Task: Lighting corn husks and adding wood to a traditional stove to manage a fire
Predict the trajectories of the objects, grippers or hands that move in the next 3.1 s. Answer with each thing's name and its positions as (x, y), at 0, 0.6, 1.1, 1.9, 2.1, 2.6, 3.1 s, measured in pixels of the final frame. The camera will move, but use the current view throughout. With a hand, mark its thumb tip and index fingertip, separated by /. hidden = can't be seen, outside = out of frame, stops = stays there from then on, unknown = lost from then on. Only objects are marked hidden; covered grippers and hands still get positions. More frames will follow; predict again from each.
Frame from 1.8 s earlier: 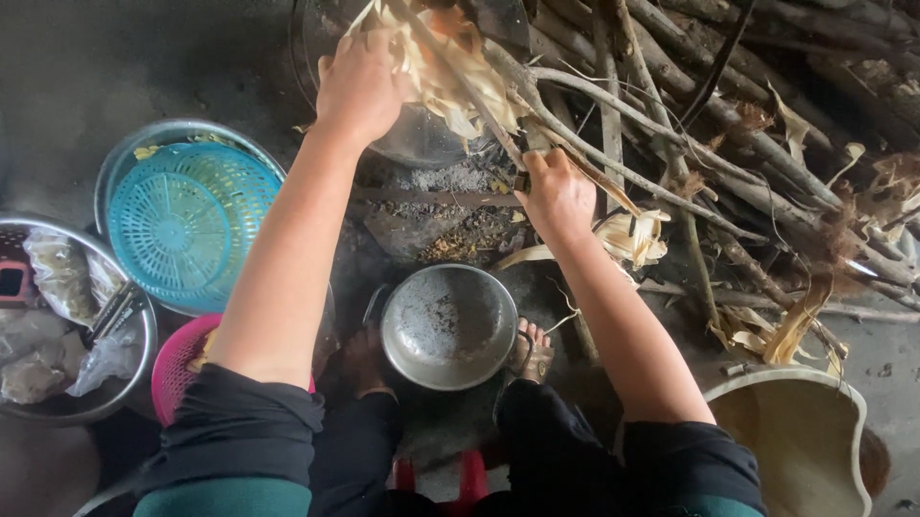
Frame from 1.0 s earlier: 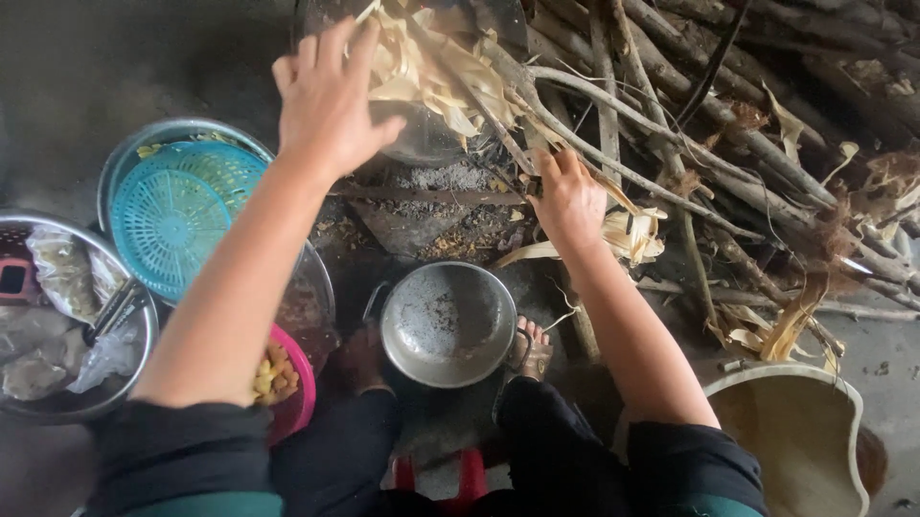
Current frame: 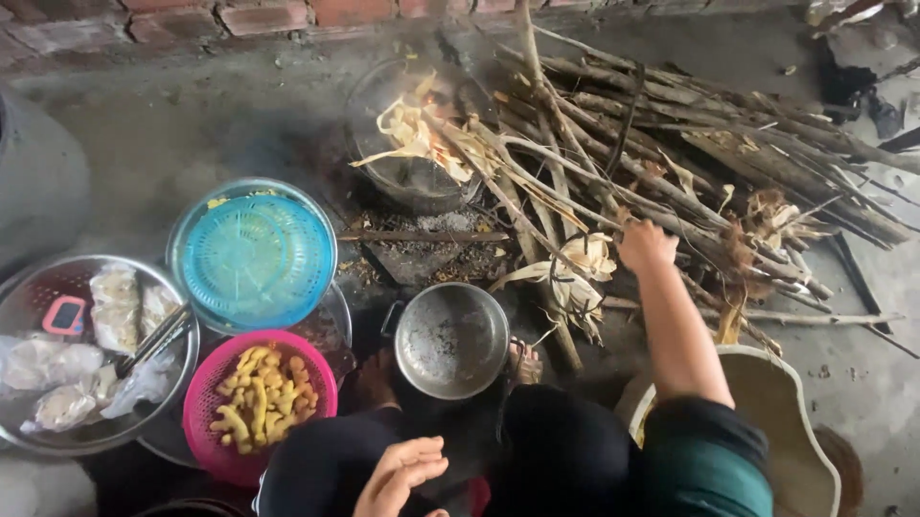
long curved grey stick: (582, 210) (562, 202) (543, 182) (512, 194) (520, 200) (525, 208) (536, 196)
left hand: (449, 509)/(446, 464) (460, 464)/(463, 450) (466, 480)/(471, 468) (458, 489)/(471, 483) (458, 492)/(468, 485) (458, 494)/(467, 488) (458, 501)/(466, 495)
right hand: (621, 242)/(630, 229) (593, 217)/(585, 203) (570, 205)/(573, 192) (531, 217)/(525, 189) (529, 215)/(528, 191) (531, 218)/(528, 196) (540, 206)/(530, 190)

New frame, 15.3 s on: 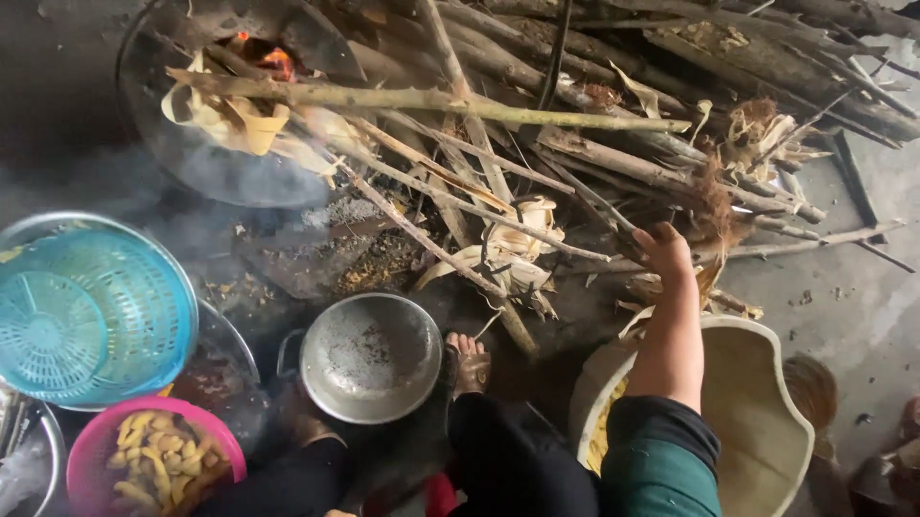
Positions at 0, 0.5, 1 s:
thin straight grey stick: (592, 198) (605, 205) (655, 230)
right hand: (638, 228)/(658, 225) (671, 246)/(670, 257) (766, 306)/(757, 337)

